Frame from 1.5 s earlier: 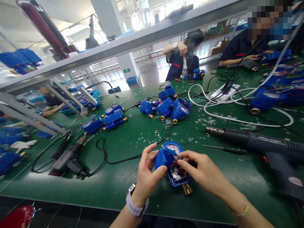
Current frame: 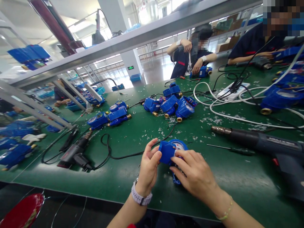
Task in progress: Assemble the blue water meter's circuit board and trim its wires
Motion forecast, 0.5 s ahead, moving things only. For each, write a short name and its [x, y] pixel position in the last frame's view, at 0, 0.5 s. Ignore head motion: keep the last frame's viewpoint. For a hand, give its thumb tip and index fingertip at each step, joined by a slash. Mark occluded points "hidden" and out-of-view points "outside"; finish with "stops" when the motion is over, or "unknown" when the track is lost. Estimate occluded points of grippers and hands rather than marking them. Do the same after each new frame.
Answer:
right hand: [174, 163]/[172, 159] [172, 163]/[174, 167]

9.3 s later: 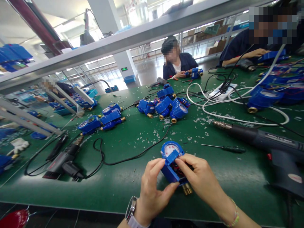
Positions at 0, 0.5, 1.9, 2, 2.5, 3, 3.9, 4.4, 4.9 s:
blue circuit board holder with wires: [170, 169] [166, 162] [167, 164] [168, 165] [167, 169] [163, 172] [165, 171] [174, 179] [183, 179]
left hand: [174, 181]/[164, 162] [165, 174]/[148, 148] [161, 172]/[153, 146] [161, 173]/[154, 147] [159, 174]/[161, 150] [169, 186]/[163, 153] [159, 177]/[165, 157] [172, 196]/[170, 165] [181, 179]/[174, 170]
right hand: [176, 159]/[175, 169] [175, 159]/[174, 168] [174, 158]/[175, 162] [174, 157]/[175, 163] [174, 157]/[177, 166] [173, 162]/[172, 168] [187, 169]/[187, 171] [186, 168]/[182, 176] [199, 167]/[194, 161]

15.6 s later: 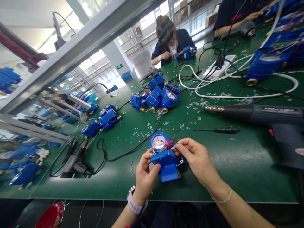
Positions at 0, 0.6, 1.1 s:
right hand: [175, 143]/[174, 148] [172, 148]/[171, 155] [168, 161]/[178, 160]

